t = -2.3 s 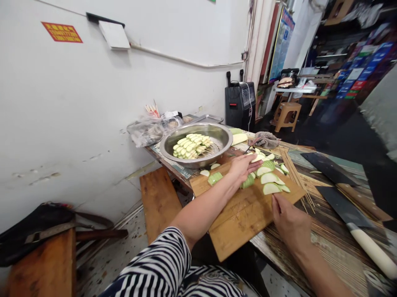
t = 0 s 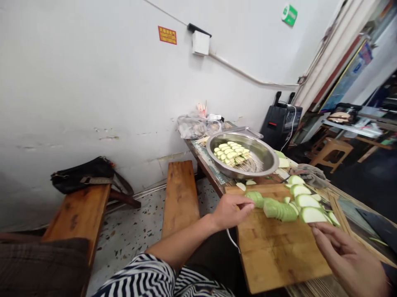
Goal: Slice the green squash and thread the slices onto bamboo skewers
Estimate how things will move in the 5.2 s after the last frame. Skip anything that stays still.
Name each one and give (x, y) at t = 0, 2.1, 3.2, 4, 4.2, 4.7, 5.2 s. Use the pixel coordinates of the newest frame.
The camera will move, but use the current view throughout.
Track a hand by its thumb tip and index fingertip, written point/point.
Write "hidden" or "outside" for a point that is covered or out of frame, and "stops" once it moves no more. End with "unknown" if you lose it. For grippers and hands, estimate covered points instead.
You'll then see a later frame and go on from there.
thin bamboo skewer: hidden hidden (334, 256) (322, 246) (325, 247) (328, 252) (332, 248)
small squash slice: hidden hidden hidden (244, 198) (269, 210) (279, 196) (277, 195)
left hand: (253, 207)/(257, 207) (257, 218)/(259, 214) (273, 197)/(274, 191) (249, 206)/(250, 197) (273, 213)/(273, 205) (282, 195)/(275, 191) (257, 208)/(255, 192)
right hand: (313, 230)/(311, 226) (350, 235)/(358, 244) (334, 241)/(327, 243) (318, 239)/(314, 241) (321, 239)/(317, 240) (324, 241)/(317, 236) (326, 244)/(326, 239)

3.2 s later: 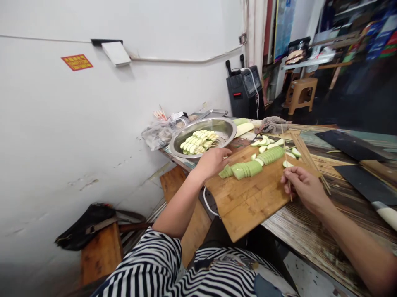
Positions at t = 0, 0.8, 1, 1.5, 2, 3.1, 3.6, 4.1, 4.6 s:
thin bamboo skewer: (289, 183) (283, 179) (284, 179) (287, 182) (288, 177) (285, 172) (284, 173) (263, 196) hidden
small squash slice: hidden (216, 175) (235, 174) (244, 158) stops
half-moon squash slice: hidden hidden hidden hidden hidden (223, 175) (226, 169) (249, 164) (248, 164)
left hand: (231, 162)/(233, 156) (220, 179)/(220, 171) (235, 175)/(235, 168) (242, 156)/(239, 155) (229, 178)/(224, 165) (228, 181)/(224, 169) (225, 172)/(229, 164) (245, 160)/(252, 159) (244, 161)/(250, 158)
right hand: (284, 171)/(285, 176) (278, 176)/(279, 179) (279, 175)/(280, 177) (280, 175)/(279, 174) (282, 177)/(284, 173) (280, 174)/(280, 169) (278, 173)/(278, 167) (276, 230)/(275, 213) unknown

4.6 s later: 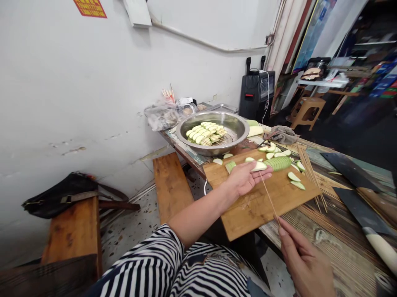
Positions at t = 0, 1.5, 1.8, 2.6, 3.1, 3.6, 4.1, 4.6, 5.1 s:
thin bamboo skewer: hidden (272, 205) (280, 219) (272, 203) (275, 208) (276, 210) (279, 210) (270, 211) (260, 221)
half-moon squash slice: (259, 167) (269, 173) (263, 170) (272, 174) (267, 164) (278, 186) (278, 198) (269, 200) (259, 217)
half-moon squash slice: hidden hidden hidden hidden hidden hidden (231, 169) (230, 171) (239, 172)
left hand: (255, 163)/(263, 162) (265, 168)/(274, 169) (259, 160)/(271, 165) (269, 171)/(275, 173) (265, 161)/(270, 163) (275, 179)/(281, 182) (238, 178)/(234, 160) (235, 178)/(235, 163) (235, 167)/(242, 166)

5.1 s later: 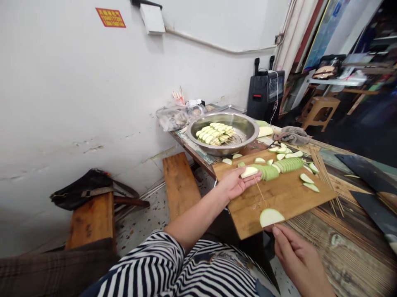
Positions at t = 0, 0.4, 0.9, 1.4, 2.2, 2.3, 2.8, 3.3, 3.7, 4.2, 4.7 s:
thin bamboo skewer: (272, 221) (270, 221) (270, 220) (271, 221) (273, 220) (274, 217) (274, 218) (276, 213) (278, 211) (279, 210) (288, 213)
half-moon squash slice: (271, 217) (269, 216) (269, 215) (270, 215) (271, 214) (272, 211) (272, 211) (275, 205) (276, 201) (282, 196) (287, 204)
half-moon squash slice: (249, 172) (248, 171) (250, 171) (249, 170) (256, 175) (257, 173) (261, 173) (268, 178) (278, 188) (276, 181) (285, 180)
left hand: (246, 167)/(253, 166) (246, 166)/(251, 166) (248, 166)/(252, 167) (247, 166)/(252, 167) (253, 169)/(260, 170) (253, 166)/(262, 169) (257, 167)/(265, 170) (265, 171)/(274, 175) (277, 177)/(286, 183) (283, 184)/(286, 190) (281, 176)/(291, 185)
right hand: (272, 230)/(266, 234) (271, 230)/(264, 231) (271, 231)/(263, 229) (272, 232)/(264, 228) (272, 229)/(263, 226) (273, 227)/(264, 222) (272, 228)/(265, 224) (275, 220)/(267, 215) (276, 214)/(268, 216) (277, 219)/(269, 215) (285, 219)/(276, 217)

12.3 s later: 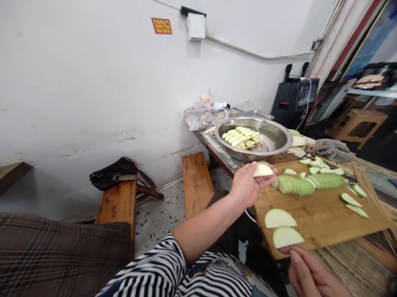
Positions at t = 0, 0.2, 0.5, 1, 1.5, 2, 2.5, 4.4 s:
half-moon squash slice: (263, 170) (263, 170) (265, 170) (266, 171) (272, 176) (276, 175) (276, 184) (283, 192)
left hand: (258, 163)/(266, 165) (257, 163)/(265, 165) (260, 162)/(265, 166) (261, 164)/(267, 167) (267, 168)/(269, 172) (271, 167)/(276, 172) (273, 172)/(283, 166) (280, 180)/(296, 187)

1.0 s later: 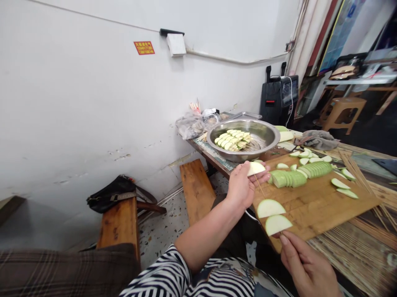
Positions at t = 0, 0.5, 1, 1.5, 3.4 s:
half-moon squash slice: (278, 224) (279, 224) (284, 224) (288, 223) hidden
half-moon squash slice: (270, 208) (272, 208) (277, 207) (280, 211) hidden
half-moon squash slice: (256, 168) (262, 172) (264, 171) (263, 179) (269, 185)
left hand: (251, 162)/(256, 164) (256, 165)/(258, 168) (259, 163)/(264, 168) (257, 168)/(268, 161) (264, 175)/(280, 178)
right hand: (280, 244)/(274, 240) (282, 245)/(275, 239) (286, 237)/(283, 252) (291, 239)/(286, 230) unknown

